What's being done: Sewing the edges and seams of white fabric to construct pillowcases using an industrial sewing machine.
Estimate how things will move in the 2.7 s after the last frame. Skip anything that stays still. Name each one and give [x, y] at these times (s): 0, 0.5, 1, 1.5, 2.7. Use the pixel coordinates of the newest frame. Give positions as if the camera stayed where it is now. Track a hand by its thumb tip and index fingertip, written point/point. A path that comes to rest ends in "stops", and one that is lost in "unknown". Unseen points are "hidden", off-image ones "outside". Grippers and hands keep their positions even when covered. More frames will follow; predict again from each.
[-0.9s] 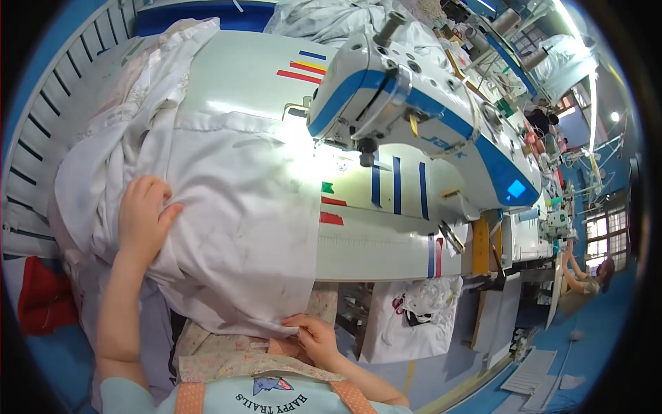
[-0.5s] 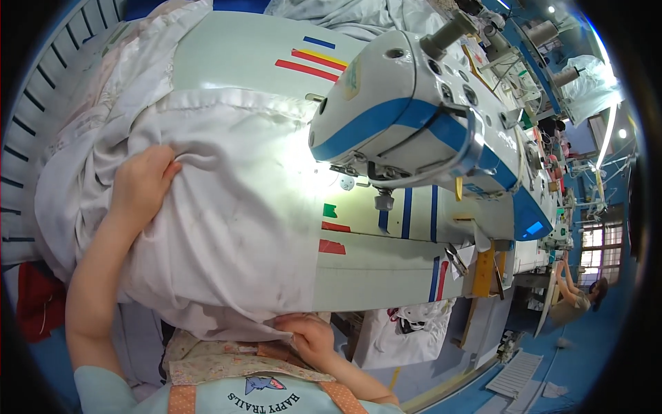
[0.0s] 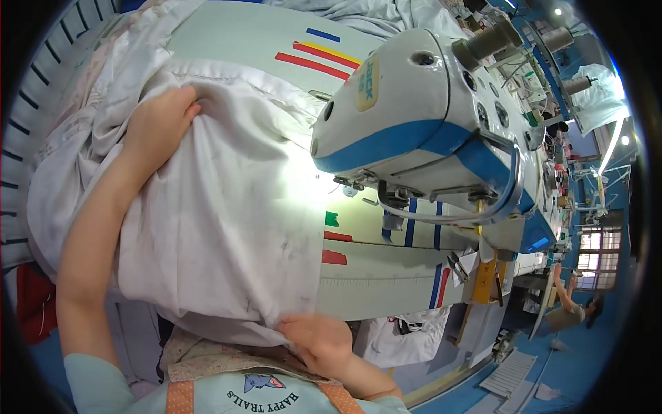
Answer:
white fabric pillowcase: [212, 197] [221, 172] [216, 168] [187, 198] hidden
left hand: [195, 107]/[187, 106] [219, 58]/[215, 55] [235, 31]/[230, 28] [141, 289]/[124, 254] unknown
right hand: [296, 336]/[286, 329] [308, 282]/[294, 270] [318, 231]/[310, 228] [309, 255]/[305, 225] unknown

